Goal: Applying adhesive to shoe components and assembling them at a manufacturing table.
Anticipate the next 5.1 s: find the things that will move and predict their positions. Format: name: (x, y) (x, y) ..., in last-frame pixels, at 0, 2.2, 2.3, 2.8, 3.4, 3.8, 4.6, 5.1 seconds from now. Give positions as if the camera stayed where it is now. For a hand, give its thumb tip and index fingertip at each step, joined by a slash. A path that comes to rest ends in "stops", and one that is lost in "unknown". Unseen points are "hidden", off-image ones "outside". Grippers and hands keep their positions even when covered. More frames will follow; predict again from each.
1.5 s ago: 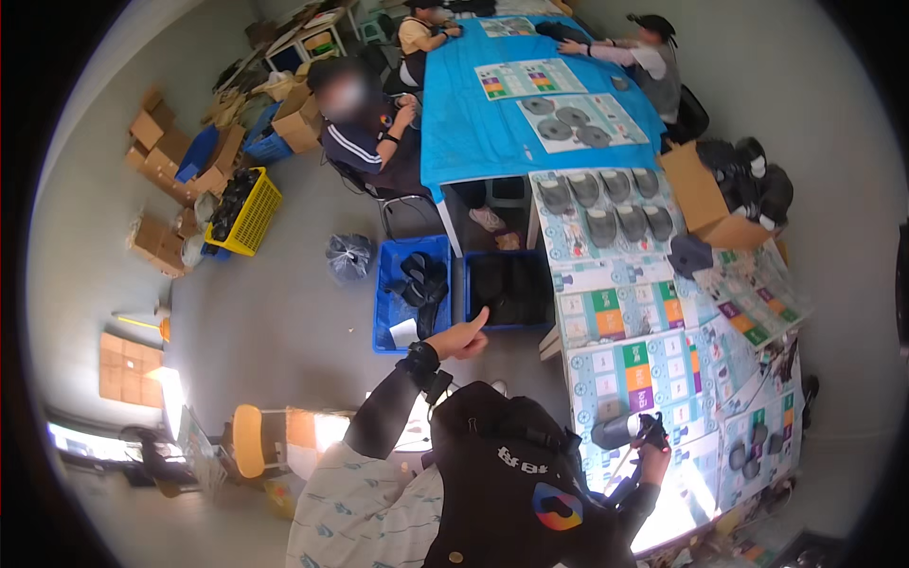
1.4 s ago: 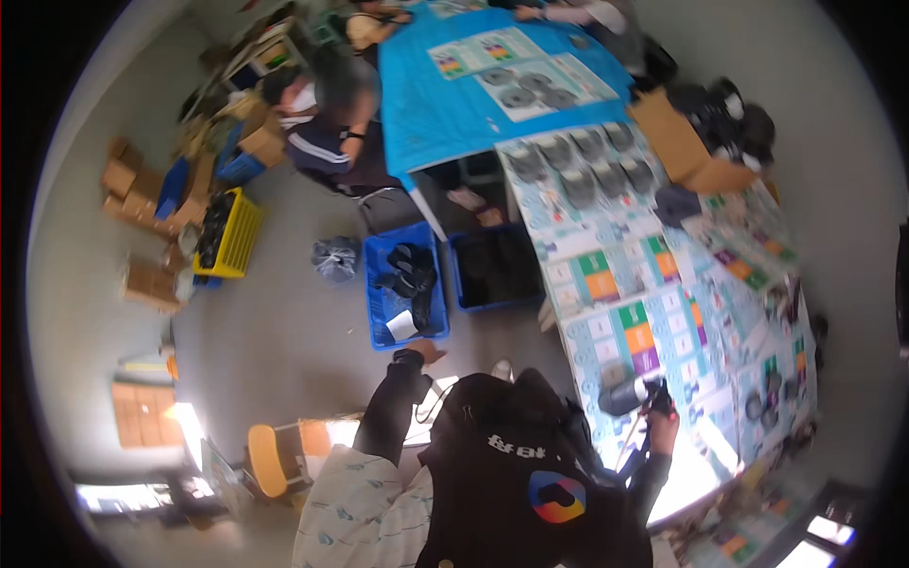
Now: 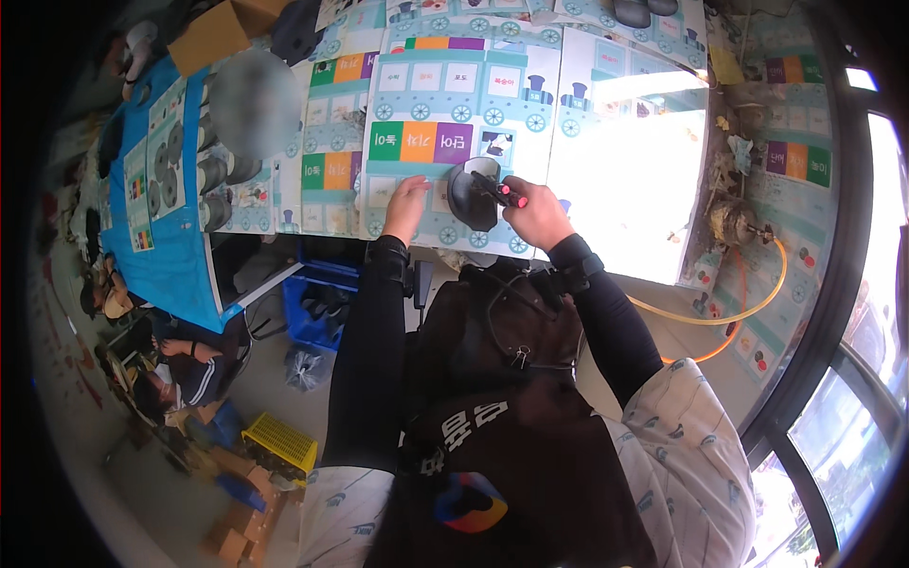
grey shoe piece with white patch: (473, 195) (491, 192) (491, 191) (490, 193) (485, 192) (483, 191) (486, 210) (309, 341)
black and red glue spray gun: (498, 192) (519, 233) (522, 229) (528, 212) (514, 191) (506, 215) hidden hidden
left hand: (419, 184)/(425, 175) (460, 180)/(464, 183) (460, 181)/(464, 183) (461, 184)/(464, 183) (435, 186)/(442, 182) (442, 187)/(452, 185) (482, 201)/(474, 199) (327, 305)/(331, 303)
right hand: (513, 202)/(506, 193) (542, 237)/(532, 226) (543, 237)/(533, 226) (543, 228)/(537, 215) (528, 210)/(522, 195) (524, 224)/(511, 209) (687, 245)/(697, 239) (480, 199)/(474, 188)

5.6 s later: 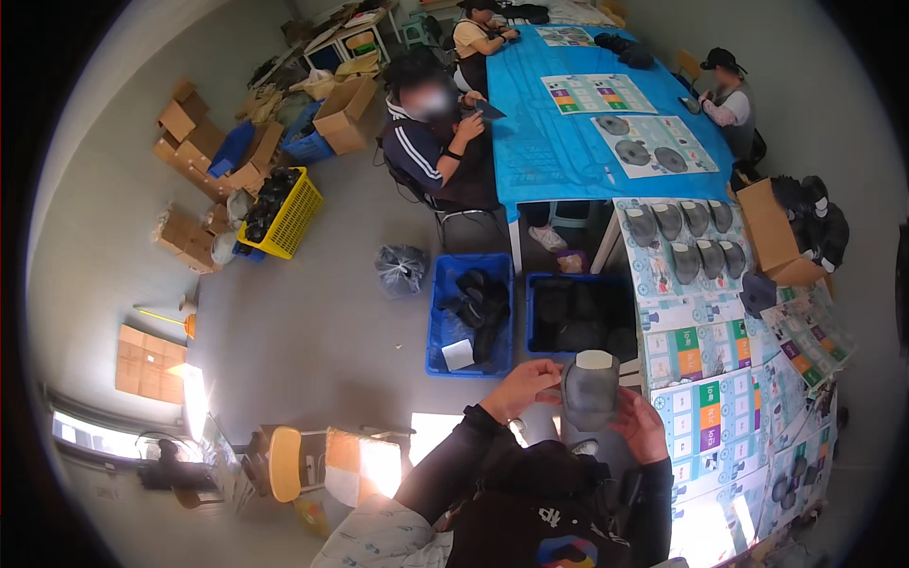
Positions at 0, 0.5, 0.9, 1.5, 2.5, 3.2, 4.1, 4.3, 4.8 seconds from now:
grey shoe piece with white patch: (591, 389) (594, 333) (629, 278) (632, 293) (637, 295) (671, 308) (656, 270) stops
left hand: (559, 376)/(557, 381) (562, 326)/(560, 331) (593, 270)/(599, 271) (551, 263)/(558, 266) (538, 263)/(548, 266) (520, 259)/(513, 228) (567, 252)/(593, 270) (640, 300)/(657, 325) (576, 357)/(581, 370)
right hand: (643, 397)/(621, 389) (626, 346)/(614, 337) (645, 300)/(634, 293) (650, 307)/(640, 301) (656, 308)/(646, 302) (683, 322)/(677, 320) (625, 300)/(626, 303) (659, 354)/(655, 361) outside

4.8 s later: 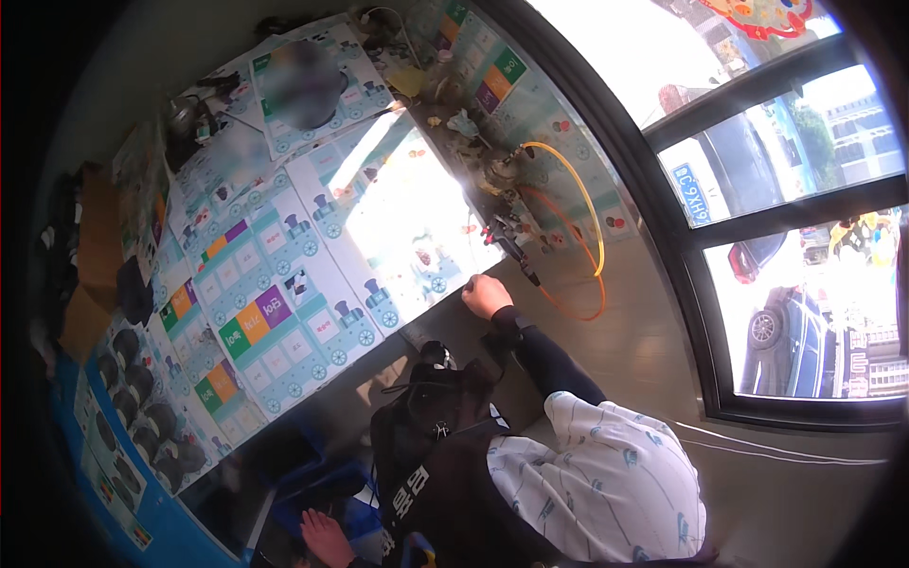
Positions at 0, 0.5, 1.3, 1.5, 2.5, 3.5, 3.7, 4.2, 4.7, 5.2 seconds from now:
black shoe piece: (287, 561) (287, 561) (287, 561) (287, 561) outside (278, 549) (264, 535) (278, 530) stops
left hand: (300, 524)/(305, 507) (329, 492)/(329, 474) outside (327, 561)/(323, 557) outside outside outside outside outside outside
right hand: (466, 293)/(469, 292) (481, 139)/(482, 140) (466, 134)/(475, 124) (474, 121)/(483, 113) (376, 567)/(376, 561) outside outside outside outside outside

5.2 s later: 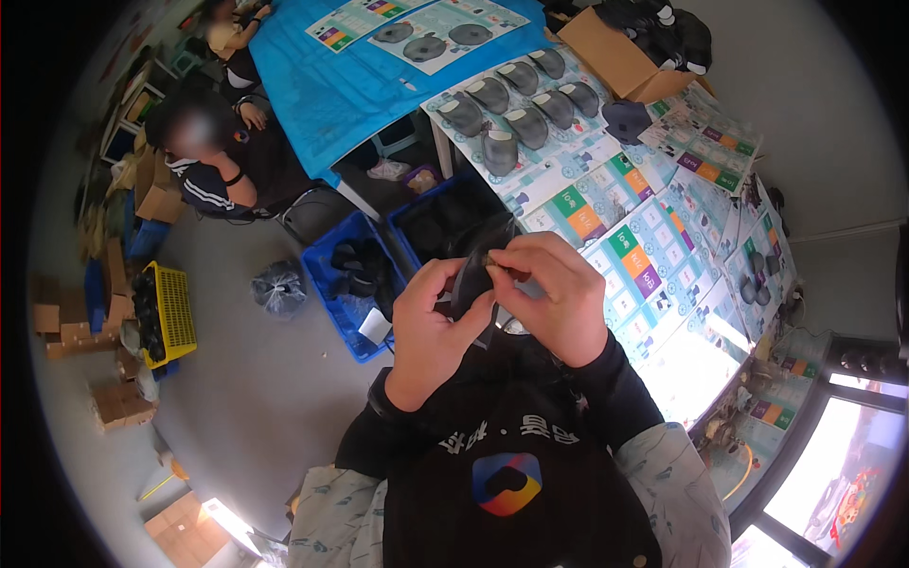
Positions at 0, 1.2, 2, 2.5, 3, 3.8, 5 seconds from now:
grey shoe piece with white patch: (500, 152) (500, 152) (500, 152) (500, 152) (500, 152) (500, 152) (500, 175)
black shoe piece: (479, 270) (425, 281) (338, 228) (364, 173) (356, 178) (381, 186) (343, 219)
small tan rubber lump: (490, 260) (578, 228) hidden hidden hidden hidden hidden
left hand: (492, 293)/(476, 265) (433, 301)/(419, 280) (322, 248)/(319, 246) (352, 195)/(345, 194) (343, 201)/(337, 198) (386, 189)/(390, 179) (335, 223)/(340, 225)
right hand: (496, 275)/(497, 257) (571, 236)/(576, 228) (548, 172)/(551, 172) (549, 158)/(550, 164) (549, 166)/(552, 166) (550, 169)/(551, 169) (559, 177)/(564, 167)

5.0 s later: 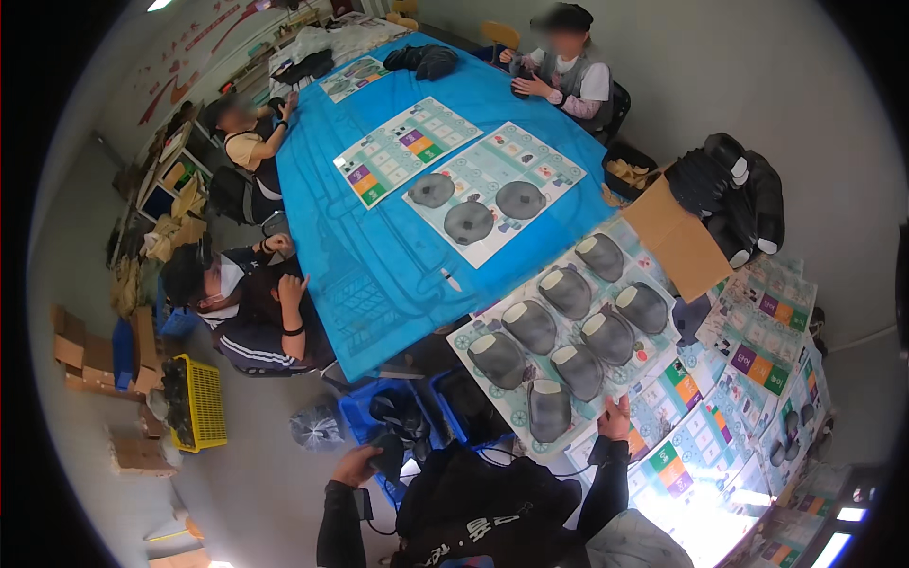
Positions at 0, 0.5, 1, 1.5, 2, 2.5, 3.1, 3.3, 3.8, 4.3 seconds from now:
grey shoe piece with white patch: (548, 410) (477, 325) (384, 227) (380, 198) (386, 186) (380, 183) (362, 189) stops
black shoe piece: (386, 454) (362, 463) (337, 477) (331, 467) (266, 455) (292, 465) (327, 477) (334, 483) (351, 508) (438, 475)
printed board loaded with grey shoe pieces: (571, 338) (483, 255) (394, 179) (392, 163) (397, 158) (394, 158) (387, 153) stops
empty printed board with train pictures: (406, 149) (406, 149) (406, 149) (406, 149) (406, 149) (406, 149) (406, 149) (406, 149) (487, 309) (568, 327)
left hand: (378, 449)/(382, 446) (349, 461)/(353, 462) (323, 475)/(332, 475) (323, 466)/(331, 465) (327, 461)/(331, 456) (327, 496)/(327, 483) (321, 478)/(322, 467) (329, 487)/(331, 476) (333, 512)/(334, 509) (434, 493)/(434, 483)
right hand: (608, 398)/(615, 384) (543, 311)/(551, 297) (438, 211)/(444, 201) (425, 189)/(435, 181) (428, 183)/(436, 175) (422, 173)/(429, 167) (335, 214)/(334, 218) (300, 214)/(306, 210) (525, 349)/(529, 337) (618, 395)/(614, 390)

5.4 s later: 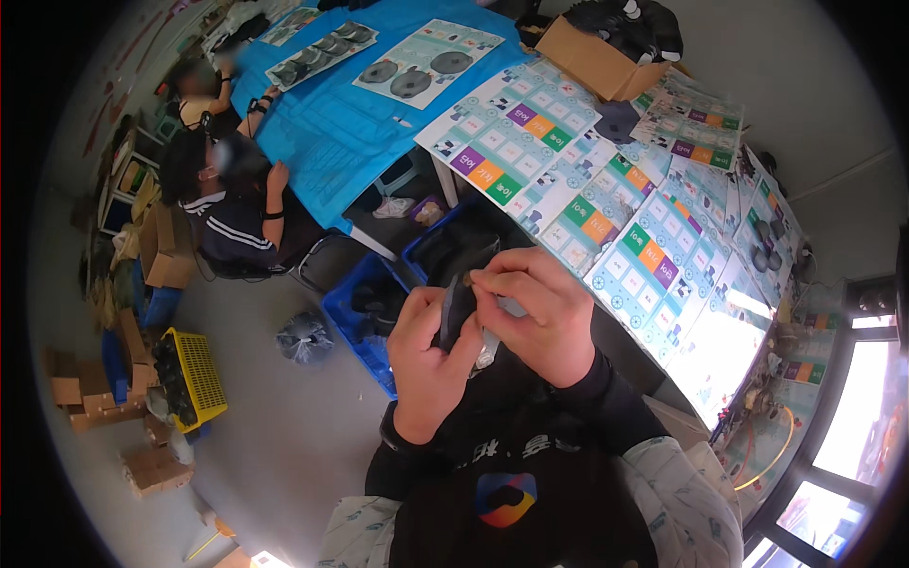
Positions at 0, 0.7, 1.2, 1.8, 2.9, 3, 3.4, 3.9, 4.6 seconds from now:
black shoe piece: (460, 298) (534, 273) (551, 269) (551, 262) (529, 288) (531, 290) (542, 282) (546, 284) (553, 288)
small tan rubber lump: (470, 278) (546, 259) (562, 253) (566, 265) (540, 265) (546, 262) (596, 268) (588, 283) (577, 303)
left hand: (481, 319)/(468, 299) (549, 303)/(538, 261) (564, 292)/(553, 251) (567, 290)/(551, 249) (551, 301)/(536, 257) (555, 301)/(543, 258) (550, 311)/(537, 267) (566, 320)/(547, 273) (564, 318)/(550, 270)
right hand: (488, 290)/(484, 277) (556, 272)/(564, 254) (573, 266)/(581, 249) (576, 281)/(584, 257) (550, 278)/(561, 258) (550, 275)/(565, 257) (595, 277)/(614, 261) (558, 329)/(562, 309) (584, 315)/(589, 291)

